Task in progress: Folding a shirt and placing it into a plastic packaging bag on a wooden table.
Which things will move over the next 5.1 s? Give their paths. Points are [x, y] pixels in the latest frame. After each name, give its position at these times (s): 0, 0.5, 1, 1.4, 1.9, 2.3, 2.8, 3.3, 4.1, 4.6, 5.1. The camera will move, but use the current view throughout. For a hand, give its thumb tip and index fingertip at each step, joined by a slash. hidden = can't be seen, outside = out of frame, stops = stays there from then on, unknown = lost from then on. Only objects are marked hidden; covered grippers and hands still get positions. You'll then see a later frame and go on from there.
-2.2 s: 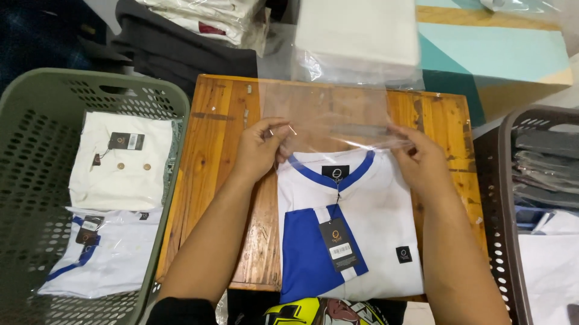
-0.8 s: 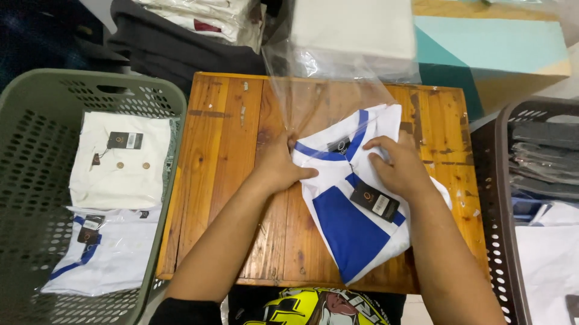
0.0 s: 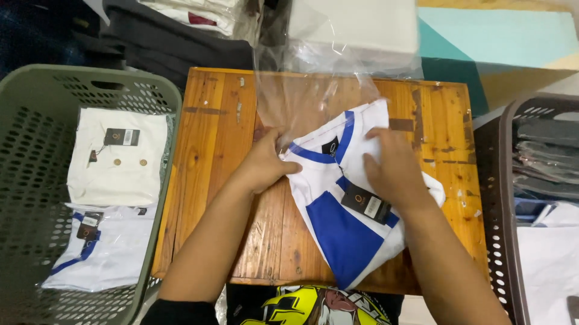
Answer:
white shirt with blue collar and panel: [355, 190] [338, 201] [383, 216] [381, 217] [370, 215] [360, 205] [349, 200] [337, 184] [341, 184] [345, 182] [349, 206]
clear plastic packaging bag: [315, 81] [316, 73] [313, 90] [324, 88] [341, 88] [332, 84] [331, 83] [328, 88] [316, 86] [331, 93] [354, 109]
left hand: [299, 168]/[290, 133] [314, 152]/[288, 112] [290, 171]/[277, 128] [314, 155]/[316, 149] [306, 149]/[320, 135] [312, 146]/[322, 138] [313, 153]/[328, 151] [323, 177]/[328, 160] [300, 138]/[265, 118] [304, 137]/[296, 113] [317, 158]/[322, 137]
right hand: [367, 157]/[368, 138] [315, 179]/[332, 170] [377, 199]/[385, 186] [378, 199]/[380, 173] [365, 192]/[356, 168] [355, 177]/[350, 151] [338, 160]/[340, 141] [332, 158]/[358, 116] [410, 92]/[392, 102] [402, 136]/[413, 119] [430, 166]/[432, 155]

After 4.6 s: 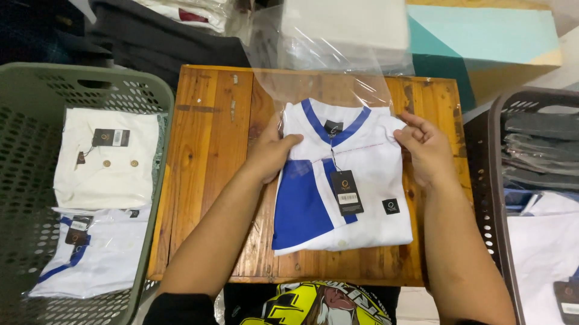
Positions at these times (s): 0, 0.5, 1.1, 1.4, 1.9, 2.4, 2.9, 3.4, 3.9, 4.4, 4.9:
white shirt with blue collar and panel: [342, 179] [346, 203] [344, 211] [346, 210] [346, 212] [346, 211] [346, 215] [342, 212] [340, 205] [343, 208] [343, 214]
clear plastic packaging bag: [326, 90] [348, 107] [355, 122] [361, 124] [362, 129] [367, 138] [364, 161] [349, 161] [347, 155] [350, 160] [348, 188]
left hand: [301, 134]/[291, 111] [313, 155]/[317, 135] [308, 168]/[319, 146] [319, 166]/[321, 140] [318, 163]/[328, 143] [310, 164]/[323, 148] [307, 188]/[322, 177] [297, 163]/[291, 162] [298, 148]/[294, 148] [297, 165]/[299, 152] [294, 211]/[296, 182]
right hand: [396, 132]/[405, 115] [423, 161]/[425, 150] [424, 188]/[430, 173] [400, 178]/[415, 163] [416, 171]/[408, 172] [405, 182]/[412, 168] [386, 221]/[390, 221] [399, 170]/[401, 178] [402, 152]/[416, 145] [394, 175]/[405, 147] [393, 220]/[405, 181]

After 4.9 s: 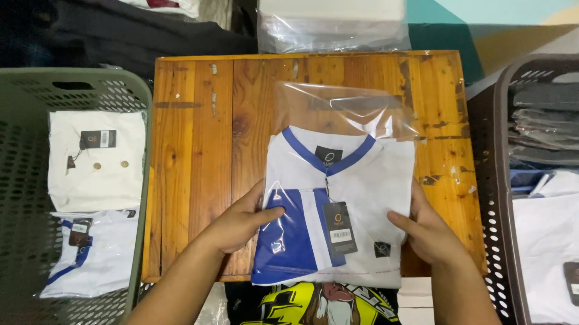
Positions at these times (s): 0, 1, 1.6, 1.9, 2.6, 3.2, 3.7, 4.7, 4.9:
white shirt with blue collar and panel: [335, 208] [330, 208] [331, 190] [325, 171] [331, 160] [332, 168] [333, 137] [337, 126] [338, 120]
clear plastic packaging bag: [338, 181] [333, 187] [334, 172] [328, 156] [333, 146] [332, 153] [333, 141] [339, 133] [340, 130]
left hand: [281, 209]/[283, 176] [269, 220]/[281, 200] [269, 224]/[263, 188] [272, 245]/[252, 181] [277, 210]/[247, 172] [275, 209]/[281, 181] [272, 211]/[284, 189] [377, 222]/[380, 213] [378, 223]/[378, 217]
right hand: [387, 212]/[402, 168] [394, 224]/[376, 206] [392, 205]/[395, 191] [376, 237]/[397, 178] [342, 249]/[343, 235] [319, 242]/[315, 218] [325, 206]/[312, 179] [343, 203]/[340, 182] [331, 185]/[317, 162]

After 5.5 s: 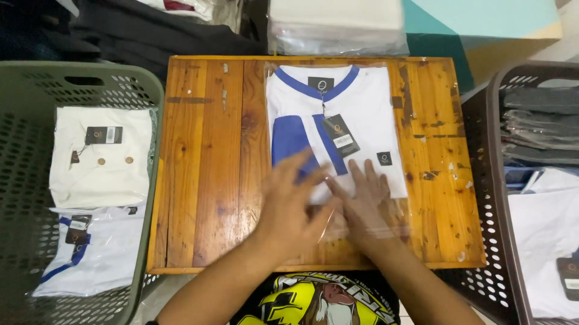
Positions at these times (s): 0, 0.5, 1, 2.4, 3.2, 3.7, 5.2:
white shirt with blue collar and panel: [333, 134] [329, 135] [330, 133] [327, 137] [321, 136] [326, 135] [324, 185]
clear plastic packaging bag: [335, 149] [331, 148] [331, 146] [330, 152] [323, 153] [328, 151] [323, 174]
left hand: [336, 201]/[333, 166] [321, 224]/[321, 213] [327, 220]/[329, 200] [324, 236]/[331, 213] [244, 191]/[255, 158] [253, 183]/[276, 174] [272, 143]/[248, 128]
right hand: [356, 216]/[325, 179] [325, 191]/[330, 159] [326, 194]/[331, 185] [332, 238]/[330, 194] [403, 200]/[385, 183] [398, 196]/[387, 190] [378, 121]/[399, 108]

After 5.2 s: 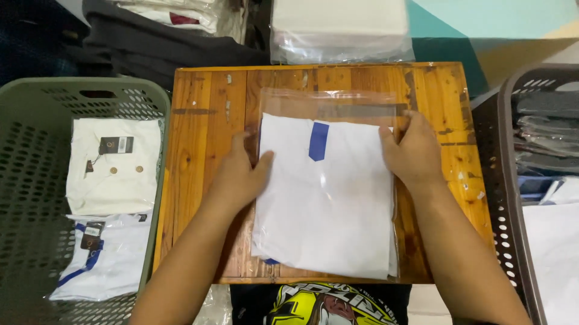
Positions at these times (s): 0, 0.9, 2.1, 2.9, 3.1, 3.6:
white shirt with blue collar and panel: [326, 197] [327, 182] [322, 186] [305, 186] stops
clear plastic packaging bag: [326, 184] [328, 173] [323, 176] [315, 175] [312, 179] [312, 180]
left hand: [272, 155]/[250, 139] [271, 235]/[256, 198] [292, 172]/[280, 152] [260, 96]/[264, 88] [261, 93]/[264, 83] [266, 99]/[268, 87]
right hand: [383, 130]/[405, 116] [391, 145]/[400, 126] [323, 195]/[336, 160] [266, 92]/[262, 85] [268, 92]/[262, 82] [266, 88]/[265, 89]

